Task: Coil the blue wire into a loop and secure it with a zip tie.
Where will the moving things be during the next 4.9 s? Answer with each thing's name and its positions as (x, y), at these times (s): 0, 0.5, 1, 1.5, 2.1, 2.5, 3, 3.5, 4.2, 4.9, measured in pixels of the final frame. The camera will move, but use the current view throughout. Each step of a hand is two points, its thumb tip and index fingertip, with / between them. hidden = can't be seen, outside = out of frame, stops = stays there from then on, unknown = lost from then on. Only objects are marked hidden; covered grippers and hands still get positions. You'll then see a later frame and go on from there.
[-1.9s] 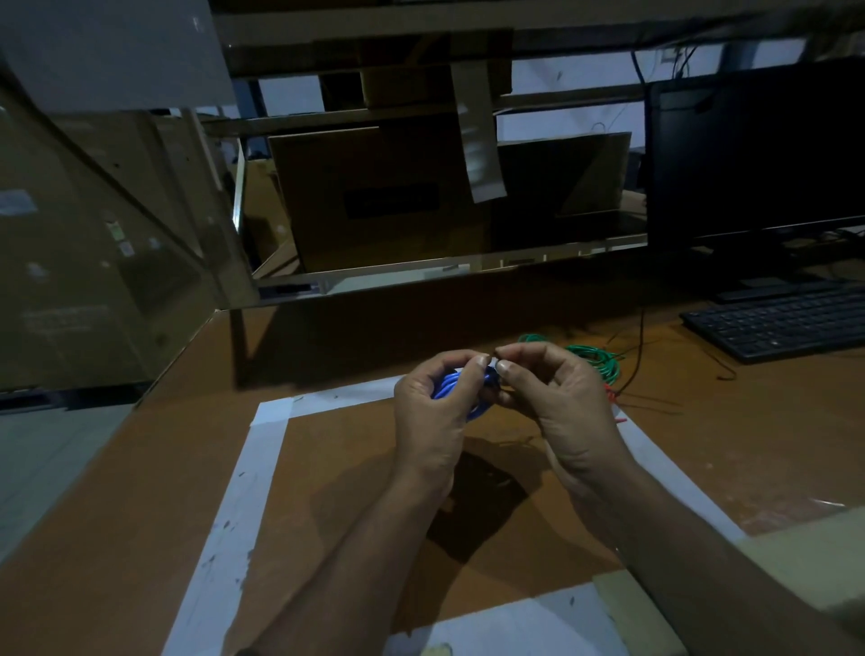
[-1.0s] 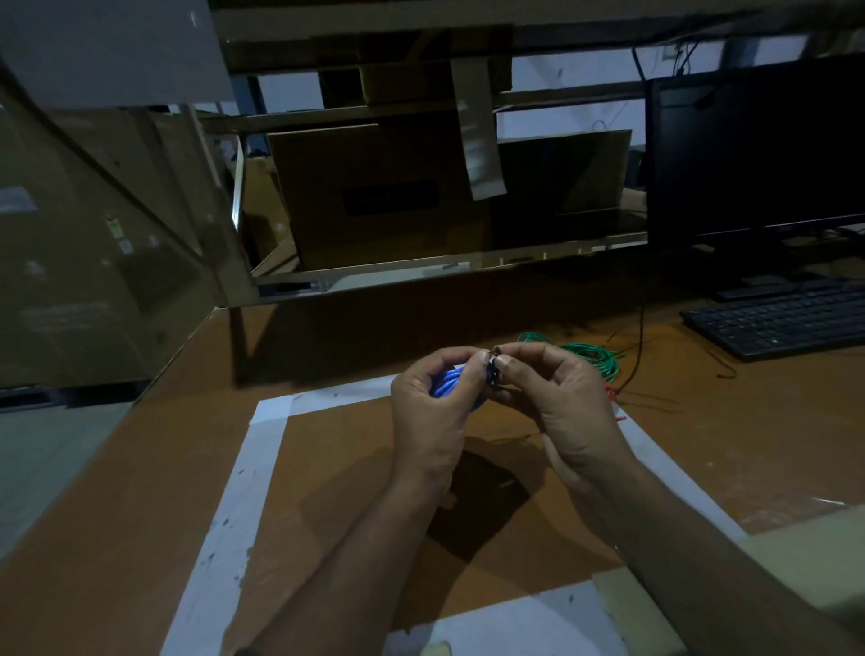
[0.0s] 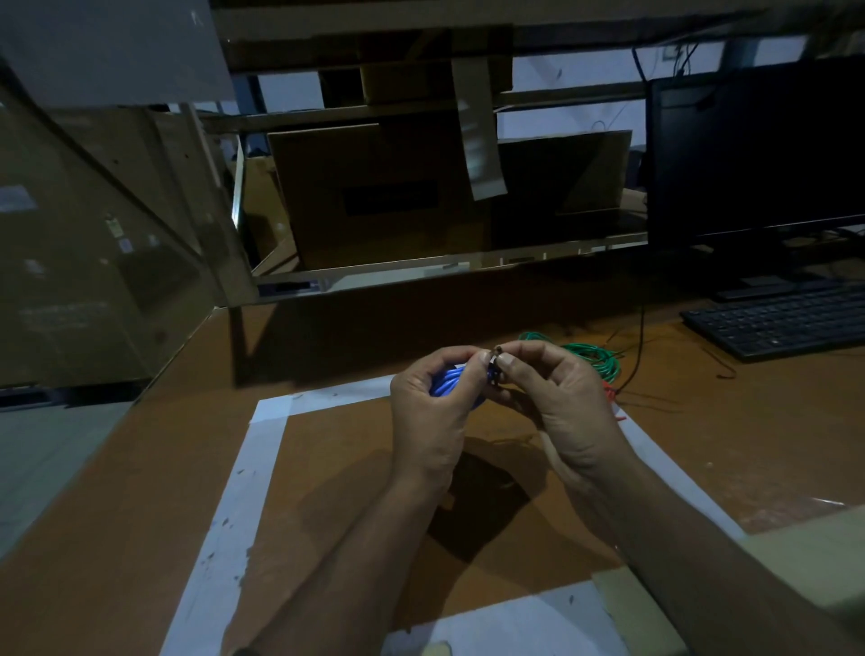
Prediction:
coiled blue wire: (459, 383) (460, 382) (460, 383) (460, 385) (462, 387) (467, 389) (467, 394) (472, 396) (506, 414) (517, 408)
left hand: (478, 354)/(485, 350) (477, 357)/(483, 350) (479, 355)/(484, 351) (480, 356)/(486, 351) (472, 358)/(478, 349) (479, 359)/(483, 353) (472, 349)/(476, 352) (486, 366)/(484, 359) (513, 375)/(514, 388) (493, 395)/(482, 375)
right hand: (505, 358)/(500, 351) (506, 358)/(503, 347) (504, 360)/(499, 351) (503, 359)/(520, 344) (504, 357)/(516, 336) (503, 357)/(495, 352) (536, 338)/(522, 340) (537, 335)/(527, 335) (515, 410)/(532, 391) (539, 400)/(547, 372)

